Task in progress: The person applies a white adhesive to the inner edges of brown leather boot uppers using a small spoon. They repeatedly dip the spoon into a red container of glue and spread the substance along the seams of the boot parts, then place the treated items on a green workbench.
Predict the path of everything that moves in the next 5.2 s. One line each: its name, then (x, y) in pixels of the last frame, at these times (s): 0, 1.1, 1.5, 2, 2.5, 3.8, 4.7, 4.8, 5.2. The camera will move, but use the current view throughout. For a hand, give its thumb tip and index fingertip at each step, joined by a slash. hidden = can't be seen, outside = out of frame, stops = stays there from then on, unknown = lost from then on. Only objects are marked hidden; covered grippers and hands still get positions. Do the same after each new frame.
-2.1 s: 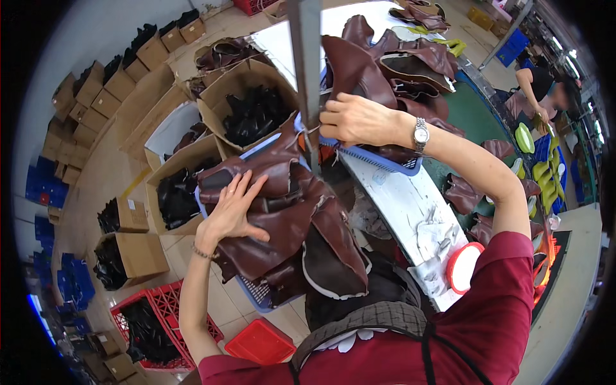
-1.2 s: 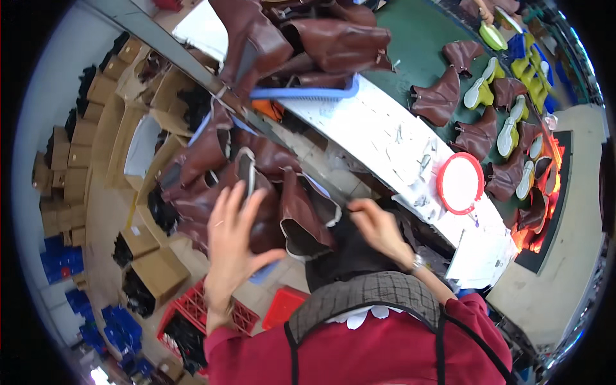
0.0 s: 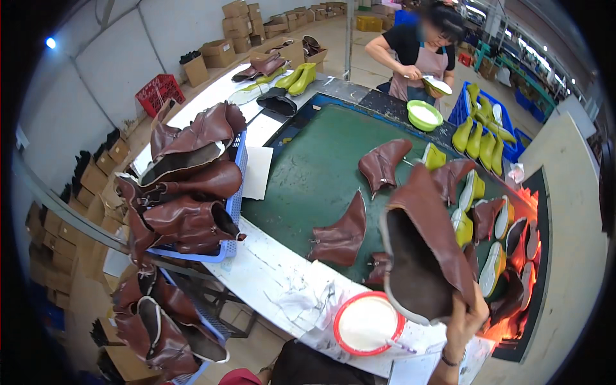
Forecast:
brown leather boot upper: (425, 248) (402, 348) outside (291, 373) (251, 325) (253, 310) (245, 289) (245, 288) (260, 293)
left hand: (278, 353)/(279, 360) (269, 338)/(269, 335) outside/(315, 376) outside/(301, 377) (263, 364)/(265, 355) (263, 343)/(274, 336) (261, 310)/(282, 311) (260, 313)/(281, 315) (275, 317)/(288, 306)
right hand: (457, 292)/(462, 277) (399, 371)/(414, 351) outside outside/(320, 378) (419, 377)/(401, 383) outside outside outside outside

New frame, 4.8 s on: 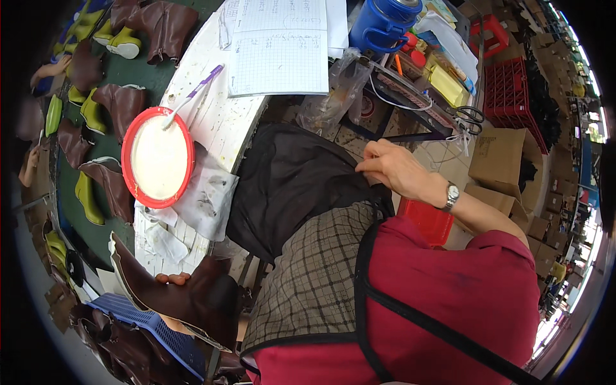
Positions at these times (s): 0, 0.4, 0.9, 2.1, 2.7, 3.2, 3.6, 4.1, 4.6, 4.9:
brown leather boot upper: (186, 295) (189, 279) (171, 265) (207, 268) (191, 242) (176, 251) (141, 253) (144, 258) (144, 257) (127, 232)
white and purple glue brush: (193, 95) (193, 95) (193, 95) (194, 96) (177, 120) (142, 170) (143, 191) (172, 118) (173, 115) (144, 148)
left hand: (161, 301)/(161, 276) (170, 280)/(165, 260) (168, 254)/(168, 236) (208, 277)/(188, 261) (180, 245)/(171, 233) (166, 257)/(155, 243) (138, 263)/(128, 262) (147, 254)/(124, 278) (174, 258)/(136, 278) (172, 251)/(123, 263)
right hand: (372, 176)/(358, 162) (374, 201)/(361, 182) (377, 198)/(368, 202) (209, 84)/(199, 81) (192, 104)/(183, 103) (154, 152)/(138, 150) (153, 175)/(142, 169) (183, 106)/(182, 101) (190, 101)/(187, 97) (158, 131)/(150, 129)

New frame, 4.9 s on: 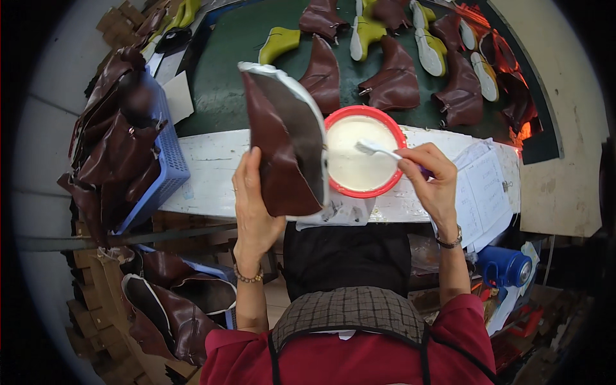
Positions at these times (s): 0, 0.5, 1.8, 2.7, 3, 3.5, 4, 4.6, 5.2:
brown leather boot upper: (286, 142) (306, 118) (288, 176) (356, 219) (335, 197) (257, 100) (254, 83) stops
brown leather boot upper: (123, 149) (123, 149) (123, 149) (123, 149) (123, 149) (123, 149) (123, 149) (119, 167) (238, 172)
white and purple glue brush: (385, 152) (390, 152) (406, 142) (344, 155) (373, 137) (424, 129) (426, 131) (425, 128) (407, 155)
left hand: (282, 196)/(255, 149) (322, 191)/(249, 148) (249, 247)/(248, 202) (296, 264)/(313, 229) (276, 254)/(282, 219) (246, 143)/(230, 107) (243, 111)/(233, 87) (108, 119)/(109, 105) (215, 200)/(211, 187)
right hand: (401, 162)/(400, 152) (405, 161)/(410, 146) (422, 152)/(423, 143) (370, 145)/(363, 131) (393, 135)/(389, 120) (424, 143)/(419, 148) (428, 146)/(423, 147) (426, 143)/(420, 145) (419, 160)/(420, 156)

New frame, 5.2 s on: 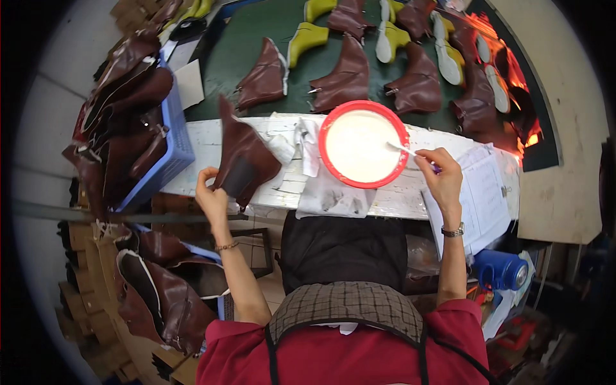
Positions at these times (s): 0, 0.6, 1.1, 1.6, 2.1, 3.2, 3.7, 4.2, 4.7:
brown leather boot upper: (243, 159) (246, 159) (251, 166) (298, 196) (278, 141) (293, 124) (303, 106) (313, 103) (283, 157)
white and purple glue brush: (409, 152) (408, 160) (413, 152) (368, 138) (353, 160) (358, 161) (376, 133) (364, 169) (403, 135)
left hand: (218, 184)/(215, 170) (239, 124)/(203, 127) (234, 142)/(232, 136) (280, 156)/(287, 142) (252, 122)/(253, 116) (271, 171)/(250, 140) (288, 156)/(247, 134) (284, 137)/(269, 114) (241, 188)/(239, 181)
right hand: (420, 157)/(421, 154) (418, 166)/(419, 162) (420, 161)/(421, 154) (381, 141)/(381, 130) (370, 162)/(371, 151) (379, 168)/(379, 160) (396, 143)/(398, 131) (390, 171)/(386, 168) (415, 144)/(415, 136)

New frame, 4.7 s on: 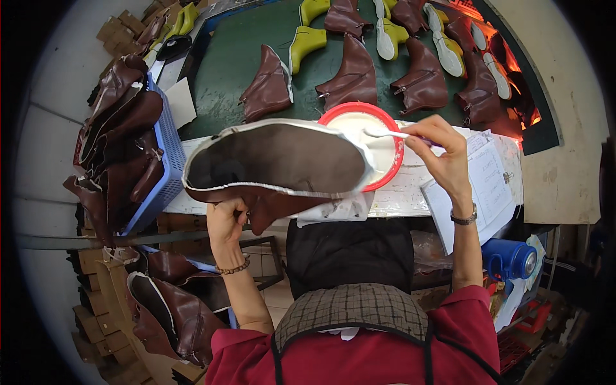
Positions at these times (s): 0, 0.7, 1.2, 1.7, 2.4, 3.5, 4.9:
brown leather boot upper: (277, 168) (322, 189) (336, 200) (276, 163) (322, 201) (275, 24) (279, 24)
brown leather boot upper: (119, 79) (119, 79) (119, 79) (119, 79) (119, 79) (119, 79) (61, 70)
white and purple glue brush: (393, 134) (358, 133) (334, 132) (386, 142) (344, 127) (421, 152) (425, 135)
left hand: (239, 204)/(236, 198) (275, 212)/(270, 202) (286, 209)/(288, 195) (245, 195)/(240, 192) (274, 202)/(271, 194) (270, 35)/(264, 37) (64, 78)/(54, 71)
right hand: (406, 141)/(406, 133) (380, 132)/(375, 123) (359, 128)/(354, 116) (400, 147)/(398, 136) (370, 130)/(365, 118) (421, 162)/(417, 161) (427, 149)/(422, 148)

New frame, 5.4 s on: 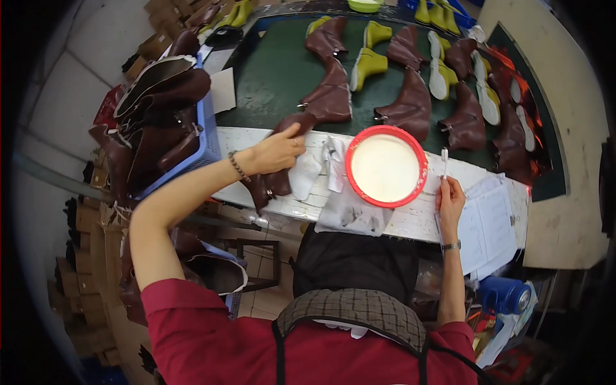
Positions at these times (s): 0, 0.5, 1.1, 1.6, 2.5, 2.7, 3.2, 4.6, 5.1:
brown leather boot upper: (277, 159) (256, 158) (282, 149) (275, 154) (322, 129) (287, 134) (280, 145) (384, 138) (369, 97)
white and purple glue brush: (445, 167) (424, 181) (424, 184) (428, 182) (373, 157) (419, 169) (423, 180) (435, 133) (394, 176)
left hand: (280, 164)/(282, 158) (264, 145)/(261, 121) (309, 184)/(321, 155) (284, 137)/(284, 126) (312, 105)/(306, 95) (290, 108)/(261, 92) (275, 195)/(260, 133) (355, 185)/(351, 163) (352, 145)/(341, 122)
right hand: (444, 181)/(440, 179) (430, 186)/(433, 183) (430, 192)/(435, 185) (435, 190)/(436, 185) (391, 164)/(394, 157) (425, 171)/(428, 169) (428, 183)/(432, 183) (447, 148)/(448, 142) (412, 184)/(415, 173)

